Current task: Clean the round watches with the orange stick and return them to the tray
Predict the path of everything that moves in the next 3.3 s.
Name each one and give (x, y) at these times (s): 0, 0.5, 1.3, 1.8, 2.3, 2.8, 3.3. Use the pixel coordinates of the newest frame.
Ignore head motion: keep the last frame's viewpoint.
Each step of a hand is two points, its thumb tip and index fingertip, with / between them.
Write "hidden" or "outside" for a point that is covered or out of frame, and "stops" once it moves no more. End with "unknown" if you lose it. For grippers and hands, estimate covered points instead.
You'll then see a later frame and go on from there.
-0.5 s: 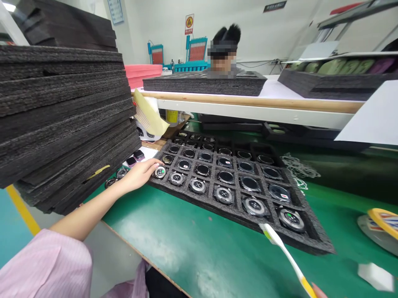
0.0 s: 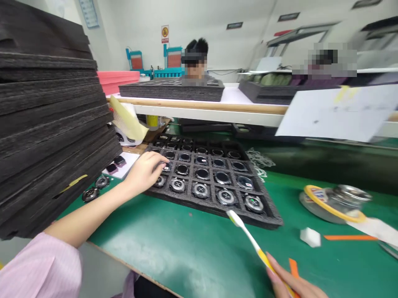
round smartwatch with sticker: (246, 183) hidden hidden (245, 183) (194, 222) (196, 224) (193, 222)
white and yellow toothbrush: hidden (279, 256) (290, 255) (300, 259) (299, 262) (299, 262) hidden
orange stick: hidden outside (312, 283) (311, 292) (273, 283) (233, 237) (269, 234)
clear protective film: hidden hidden hidden hidden hidden (196, 223) (220, 212)
left hand: (164, 164)/(168, 163) (251, 182)/(248, 179) (250, 181)/(245, 172) (253, 192)/(252, 184) (211, 231)/(196, 220) (197, 201)/(209, 233) (194, 198)/(211, 222)

